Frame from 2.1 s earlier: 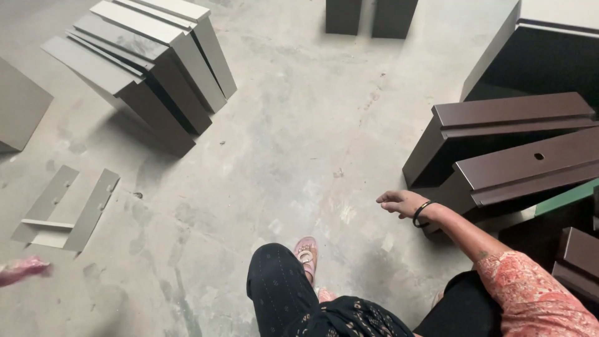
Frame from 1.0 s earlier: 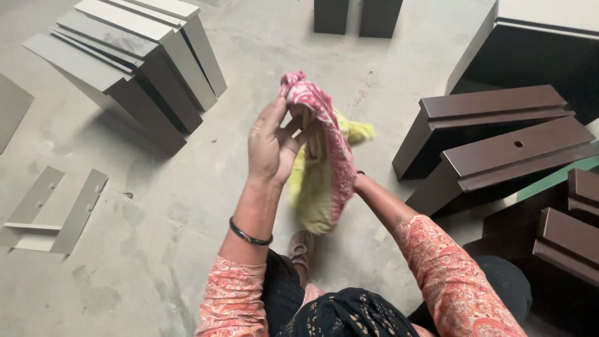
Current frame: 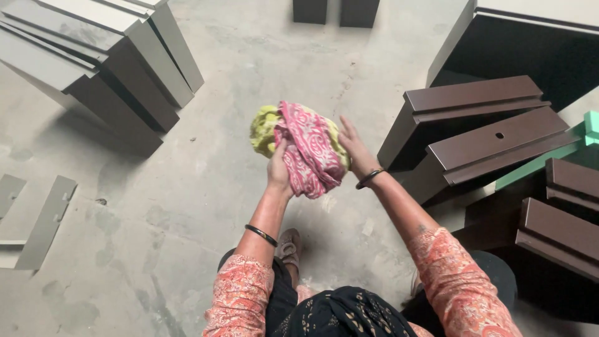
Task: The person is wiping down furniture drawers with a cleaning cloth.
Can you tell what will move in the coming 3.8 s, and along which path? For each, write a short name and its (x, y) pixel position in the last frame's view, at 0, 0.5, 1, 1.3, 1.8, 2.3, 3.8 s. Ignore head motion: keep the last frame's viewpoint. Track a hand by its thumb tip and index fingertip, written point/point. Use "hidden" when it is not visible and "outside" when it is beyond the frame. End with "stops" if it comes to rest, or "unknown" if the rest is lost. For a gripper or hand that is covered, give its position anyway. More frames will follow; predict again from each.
pink and yellow cleaning cloth: (301, 148) (342, 155) (397, 180) (408, 199) (405, 202) (389, 196) (388, 193)
left hand: (284, 140)/(301, 133) (343, 148)/(358, 149) (329, 199)/(321, 182) (321, 214)/(316, 202) (322, 190)/(315, 175) (317, 168)/(315, 153) (291, 159)/(293, 149)
right hand: (339, 137)/(341, 120) (355, 154)/(355, 139) (410, 186)/(403, 161) (419, 213)/(411, 198) (412, 209)/(408, 204) (403, 211)/(389, 189) (391, 202)/(388, 196)

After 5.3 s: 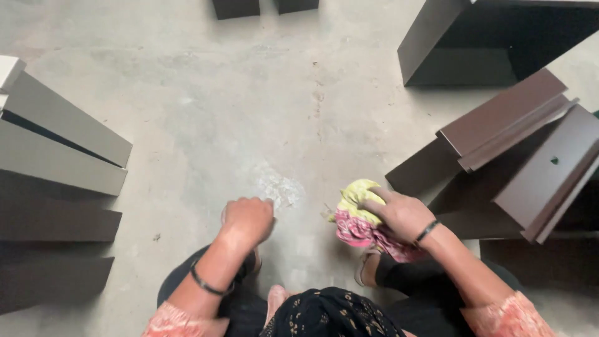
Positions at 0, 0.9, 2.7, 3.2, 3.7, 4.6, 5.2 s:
pink and yellow cleaning cloth: (360, 215) (360, 163) (500, 41) (488, 40) (425, 48) (283, 131) (282, 65)
large dark brown drawer: (487, 39) (487, 39) (487, 30) (475, 43) (478, 32) (332, 42) (332, 42)
left hand: (276, 215)/(272, 200) (254, 129)/(254, 108) unknown
right hand: (380, 222)/(360, 204) (370, 181)/(366, 157) (522, 39)/(506, 37) (507, 26)/(504, 32) (437, 27)/(445, 34) (287, 126)/(295, 114) (278, 83)/(259, 56)

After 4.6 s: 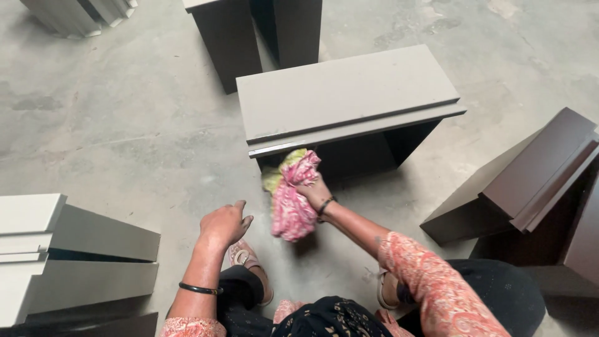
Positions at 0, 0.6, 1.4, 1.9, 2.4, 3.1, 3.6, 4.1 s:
pink and yellow cleaning cloth: (294, 192) (289, 141) (365, 122) (456, 110) (512, 99) (459, 108) (402, 117) (269, 136)
left hand: (250, 218)/(242, 205) (244, 222)/(237, 209) (254, 218)/(245, 202) (251, 221)/(243, 205) (252, 219)/(244, 204) (251, 225)/(243, 209) (257, 234)/(248, 222) (258, 231)/(250, 215)
right hand: (298, 187)/(303, 171) (288, 158)/(265, 137) (366, 136)/(351, 125) (450, 131)/(439, 114) (509, 107)/(501, 92) (453, 110)/(443, 98) (388, 125)/(384, 108) (242, 150)/(238, 139)

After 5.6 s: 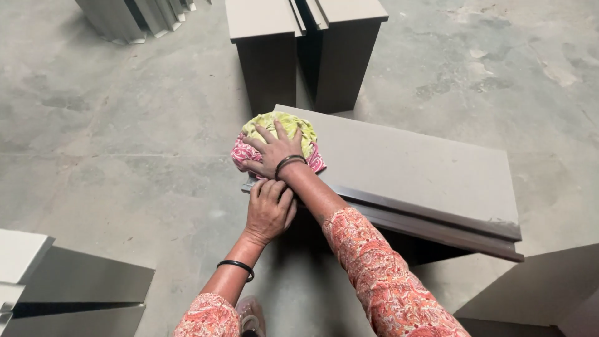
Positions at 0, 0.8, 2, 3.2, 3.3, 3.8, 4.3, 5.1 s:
pink and yellow cleaning cloth: (278, 143) (363, 122) (315, 158) (455, 132) (423, 144) (385, 170) (464, 173) (452, 178)
large dark brown drawer: (388, 187) (378, 178) (339, 193) (333, 199) (328, 206) (327, 215) (333, 199) (333, 188)
left hand: (293, 204)/(291, 189) (305, 211)/(290, 194) (268, 247)/(247, 236) (254, 244)/(232, 231) (256, 241)/(235, 228) (251, 245)/(232, 234) (248, 237)/(230, 224) (249, 228)/(230, 214)
right hand: (242, 166)/(244, 138) (343, 107)/(351, 99) (291, 190)/(283, 170) (422, 136)/(421, 118) (394, 145)/(391, 129) (356, 183)/(354, 162) (456, 176)/(458, 167) (458, 175)/(460, 167)

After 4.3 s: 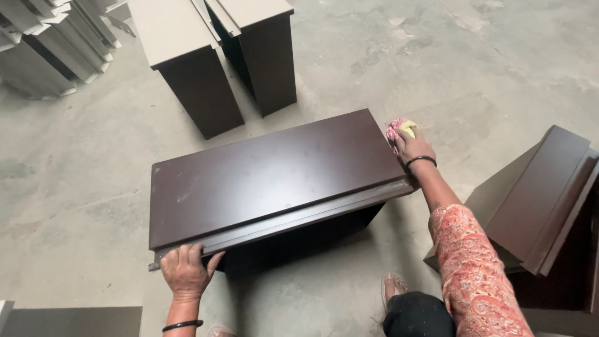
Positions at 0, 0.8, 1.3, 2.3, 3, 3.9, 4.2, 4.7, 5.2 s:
pink and yellow cleaning cloth: (401, 133) (397, 140) (388, 129) (395, 144) (400, 76) (274, 141) (173, 177) (319, 146) (258, 181)
large dark brown drawer: (281, 192) (279, 186) (283, 184) (284, 181) (289, 191) (281, 185) (289, 186) (292, 195) (297, 186)
left hand: (222, 251)/(199, 244) (222, 242)/(199, 235) (226, 240)/(203, 233) (228, 240)/(205, 232) (235, 239)/(212, 235) (238, 237)/(215, 233) (235, 243)/(213, 233) (197, 204)/(166, 190) (189, 193)/(160, 186)
right hand: (395, 138)/(396, 129) (401, 136)/(402, 128) (380, 139)/(383, 126) (385, 151)/(382, 146) (412, 70)/(421, 53) (247, 152)/(250, 125) (159, 198)/(152, 176) (304, 152)/(301, 131) (247, 196)/(237, 175)

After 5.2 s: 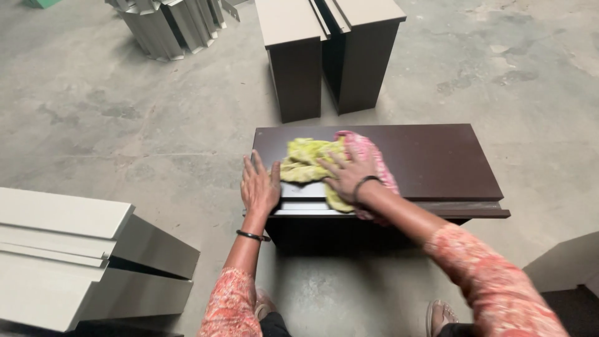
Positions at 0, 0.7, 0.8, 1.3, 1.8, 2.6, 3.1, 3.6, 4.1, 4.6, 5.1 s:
pink and yellow cleaning cloth: (337, 168) (442, 146) (468, 150) (328, 182) (313, 189) (533, 197) (485, 206) (462, 205) (446, 140) (378, 90) (339, 116)
large dark brown drawer: (374, 183) (370, 185) (372, 186) (385, 182) (374, 180) (358, 182) (354, 182) (347, 166) (342, 155) (388, 182) (378, 200)
left hand: (277, 164)/(253, 152) (254, 169)/(239, 159) (249, 169)/(238, 160) (228, 172)/(236, 156) (250, 166)/(244, 152) (324, 187)/(314, 167) (400, 215)/(416, 192) (391, 161)/(404, 140) (348, 131)/(375, 108) (286, 184)/(290, 148) (308, 159)/(294, 105)
right hand: (325, 180)/(319, 159) (417, 134)/(423, 120) (443, 145)/(450, 128) (326, 211)/(313, 187) (313, 233)/(304, 209) (551, 209)/(522, 199) (490, 189)/(493, 186) (454, 185)/(453, 180) (447, 140)/(451, 121) (376, 102)/(374, 104) (332, 138)/(329, 122)

